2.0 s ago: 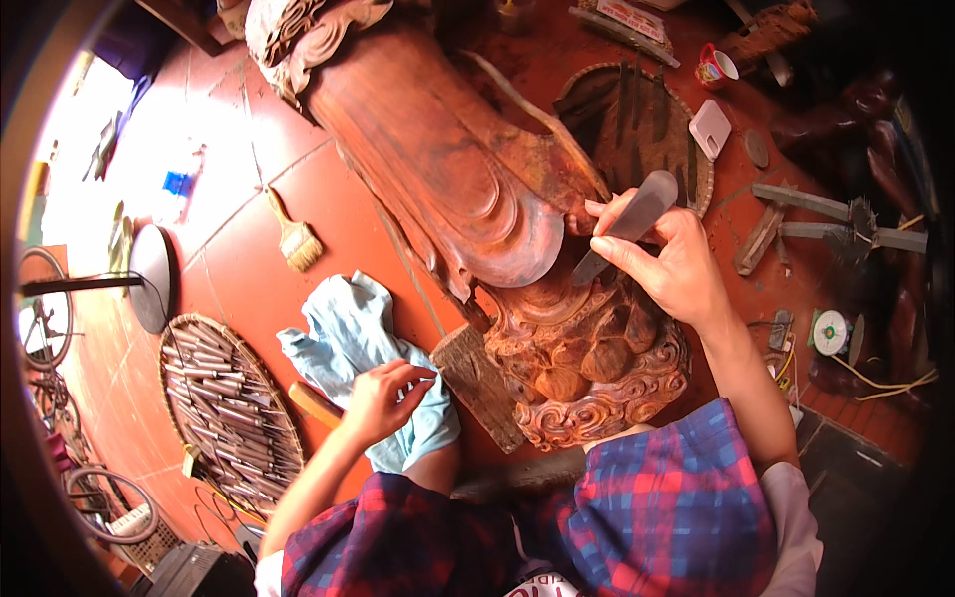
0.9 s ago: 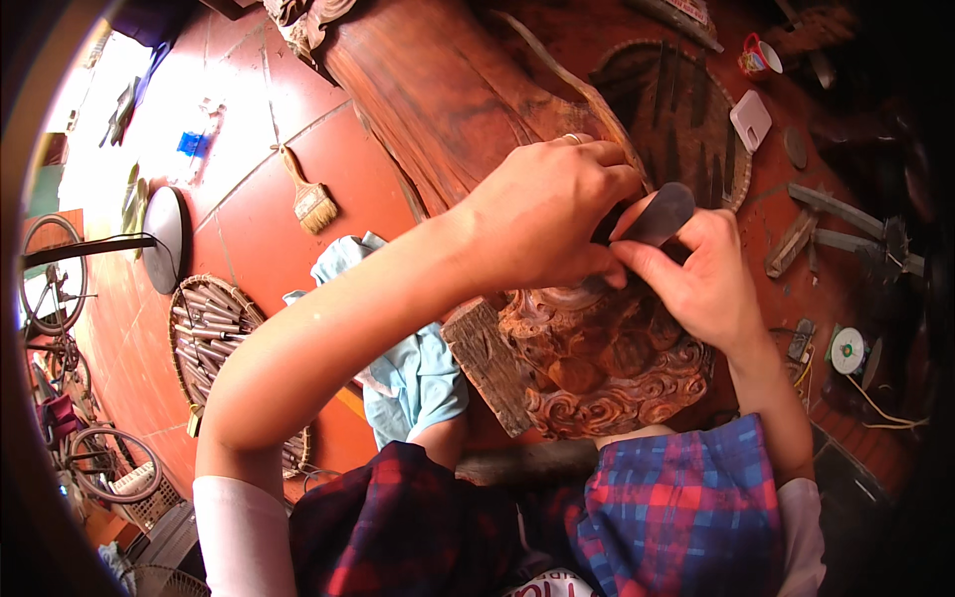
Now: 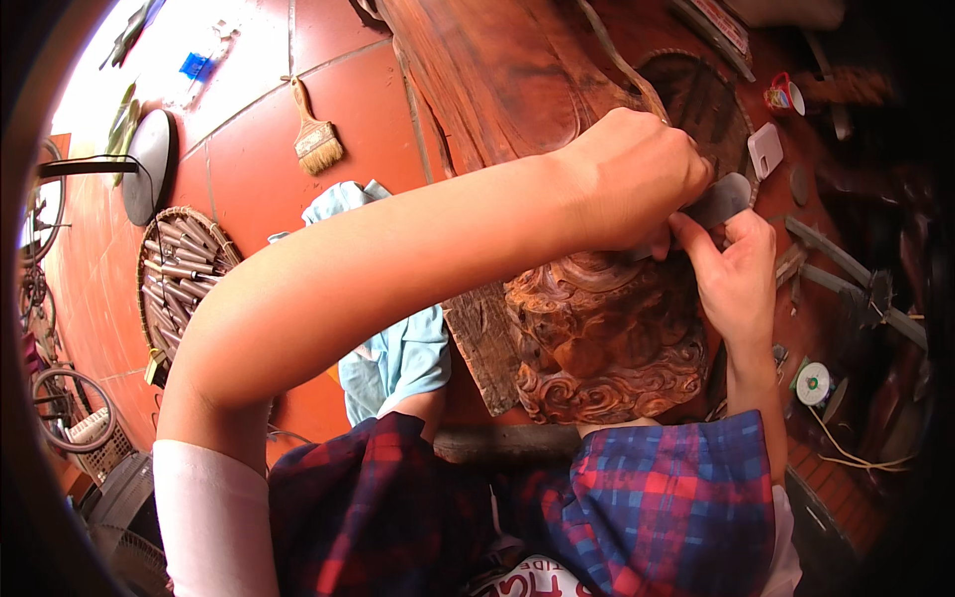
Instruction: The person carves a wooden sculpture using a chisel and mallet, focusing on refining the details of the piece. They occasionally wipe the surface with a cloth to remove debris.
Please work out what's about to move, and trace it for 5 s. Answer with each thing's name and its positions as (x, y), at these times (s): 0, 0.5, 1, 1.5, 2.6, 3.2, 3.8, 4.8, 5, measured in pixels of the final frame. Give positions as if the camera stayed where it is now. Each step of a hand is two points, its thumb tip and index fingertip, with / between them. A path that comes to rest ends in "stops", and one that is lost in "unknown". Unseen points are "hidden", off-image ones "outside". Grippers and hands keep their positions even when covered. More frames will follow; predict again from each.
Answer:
wide flat steel scraper with rounded ends: (707, 209) (694, 209) (731, 199) (682, 240) (704, 211) (700, 205) (692, 211) (692, 199) (694, 202)
left hand: (641, 247)/(664, 195) (642, 239)/(661, 189) (642, 240)/(661, 185) (631, 242)/(667, 187) (658, 244)/(672, 192) (655, 242)/(662, 189) (654, 235)/(655, 189) (641, 221)/(655, 181) (644, 224)/(658, 180)
right hand: (667, 218)/(666, 220) (666, 212)/(665, 209) (696, 207)/(694, 201) (660, 240)/(655, 236) (669, 218)/(662, 220) (667, 212)/(663, 217) (662, 214)/(657, 214) (664, 198)/(659, 201) (661, 207)/(659, 207)

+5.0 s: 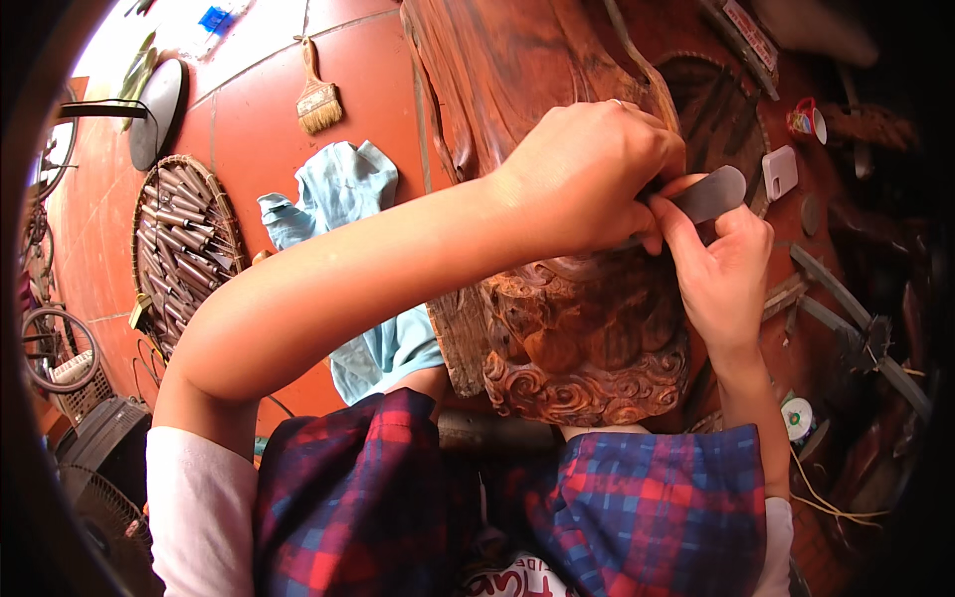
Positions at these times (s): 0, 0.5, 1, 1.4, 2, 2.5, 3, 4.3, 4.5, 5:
wide flat steel scraper with rounded ends: (695, 203) (698, 223) (736, 242) (717, 241) (638, 294) (620, 288) (631, 312) (602, 272) (597, 269) (609, 246)
left hand: (638, 220)/(660, 176) (639, 224)/(662, 179) (463, 182)/(450, 174) (416, 330)/(410, 330) (503, 389)/(542, 270) (540, 416)/(581, 281) (534, 425)/(578, 280) (458, 362)/(449, 377) stops
right hand: (658, 204)/(657, 204) (659, 213)/(660, 211) (765, 233)/(737, 204) (706, 262)/(712, 231) (614, 301)/(635, 286) (586, 284)/(614, 282) (588, 291)/(617, 294) (598, 280)/(580, 251) (598, 278)/(580, 253) (610, 257)/(586, 235)

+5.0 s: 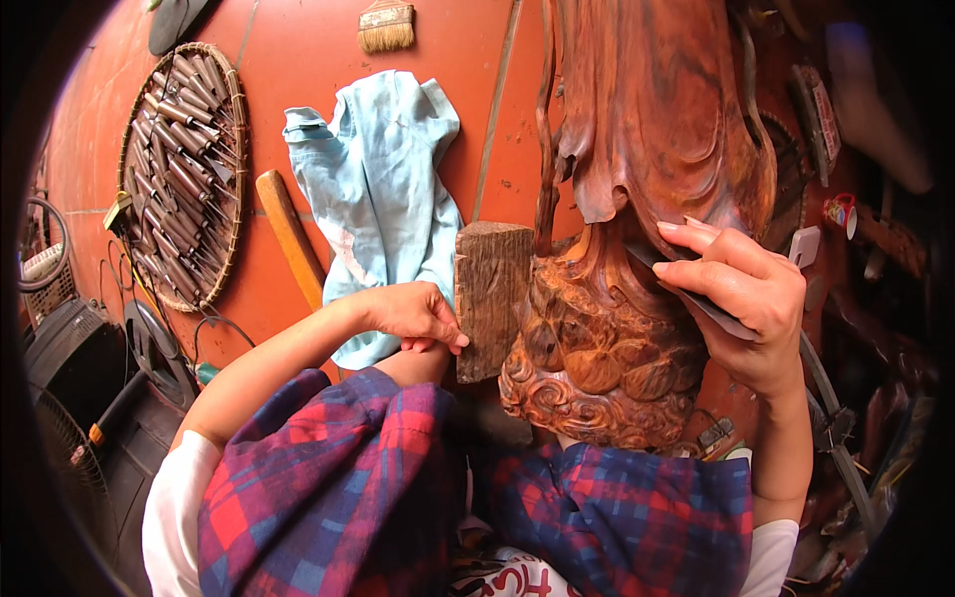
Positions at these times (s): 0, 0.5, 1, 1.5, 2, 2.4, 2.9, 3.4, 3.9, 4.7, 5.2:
wide flat steel scraper with rounded ends: (692, 294) (710, 295) (727, 301) (705, 308) (711, 311) (815, 330) (808, 333) (794, 355) (772, 312) (727, 270) (727, 270)
left hand: (466, 344)/(452, 355) (465, 343)/(449, 355) (464, 343)/(448, 356) (463, 342)/(448, 354) (463, 342)/(447, 355) (459, 343)/(443, 355) (450, 340)/(436, 351) (443, 334)/(431, 344) (437, 329)/(427, 338) (445, 322)/(424, 334) (448, 325)/(421, 337)
right hand: (686, 303)/(678, 277) (698, 302)/(688, 282) (704, 306)/(700, 286) (685, 298)/(685, 280) (694, 308)/(698, 293) (849, 338)/(815, 313) (806, 328)/(806, 331) (785, 351)/(776, 330) (769, 310)/(760, 307) (724, 273)/(727, 279) (756, 273)/(757, 281)

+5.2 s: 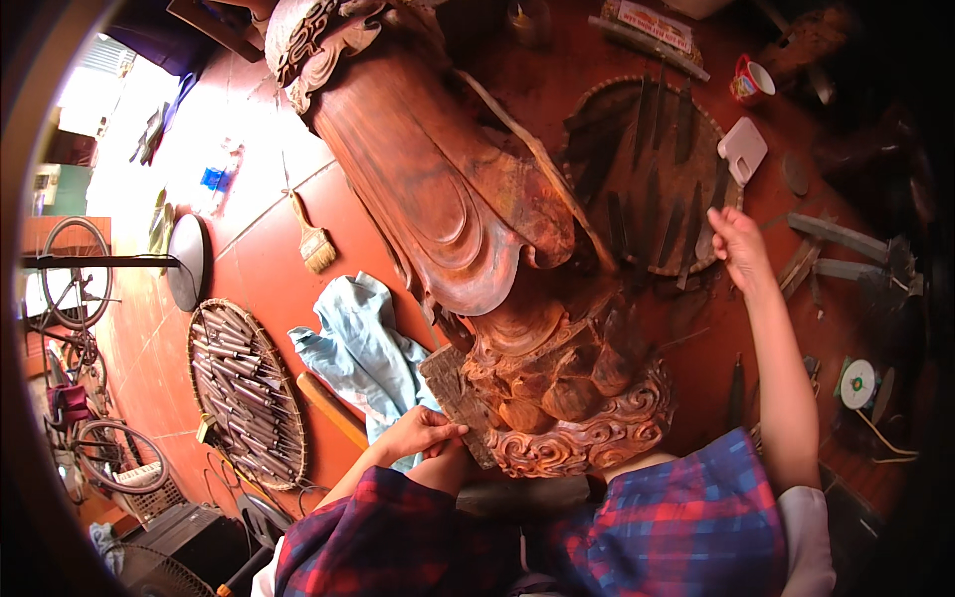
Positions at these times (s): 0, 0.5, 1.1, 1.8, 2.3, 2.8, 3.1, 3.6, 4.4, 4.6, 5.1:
long narrow dark steel scraper: (715, 206) (649, 312) (623, 302) (630, 275) (633, 278) (633, 280) (651, 268) (639, 318) (670, 253) (731, 227) (663, 286)
right hand: (710, 217)/(717, 224) (617, 317)/(637, 306) (571, 288)/(608, 292) (577, 278)/(615, 287) (575, 282)/(610, 291) (567, 275)/(605, 286) (579, 268)/(592, 274) (589, 297)/(592, 291) (614, 273)/(618, 253) (699, 245)/(687, 153) (669, 285)/(628, 272)

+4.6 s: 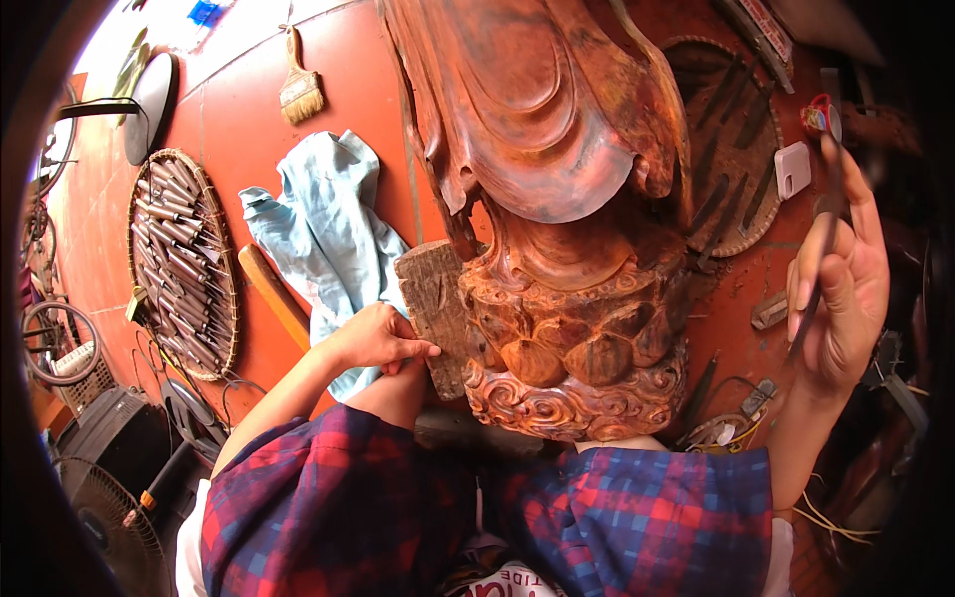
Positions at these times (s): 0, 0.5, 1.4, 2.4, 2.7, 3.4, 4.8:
long narrow dark steel scraper: (819, 246) (735, 268) (713, 273) (717, 271) (714, 293) (724, 236) (714, 316)
right hand: (831, 259)/(819, 158) (764, 276)/(715, 238) (655, 253)/(659, 238) (653, 237)/(661, 229) (647, 253)/(657, 246) (658, 239)/(661, 235) (668, 279)/(654, 277)

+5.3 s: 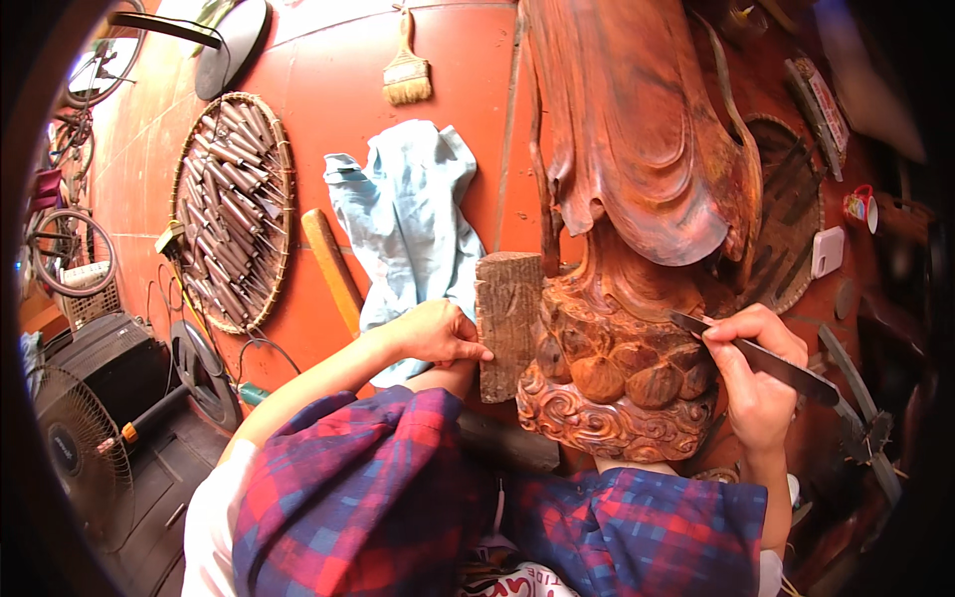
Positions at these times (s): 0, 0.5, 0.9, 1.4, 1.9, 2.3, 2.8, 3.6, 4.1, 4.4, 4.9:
long narrow dark steel scraper: (755, 357) (744, 360) (744, 358) (744, 359) (744, 357) (744, 352) (760, 359) (767, 329) (772, 312) (768, 321) (779, 304)
left hand: (489, 358)/(459, 357) (470, 300)/(475, 273) (476, 269)/(483, 247) (480, 253)/(476, 248) (478, 256)/(477, 248) (477, 245)/(479, 239) (471, 243)/(481, 236) (466, 286)/(466, 273) stops
right hand: (718, 339)/(715, 334) (713, 338)/(715, 335) (714, 336)/(717, 334) (713, 337)/(718, 333) (715, 335)/(718, 333) (716, 330)/(717, 328) (728, 335)/(732, 313) (720, 292)/(727, 283) (721, 295)/(731, 288) stops

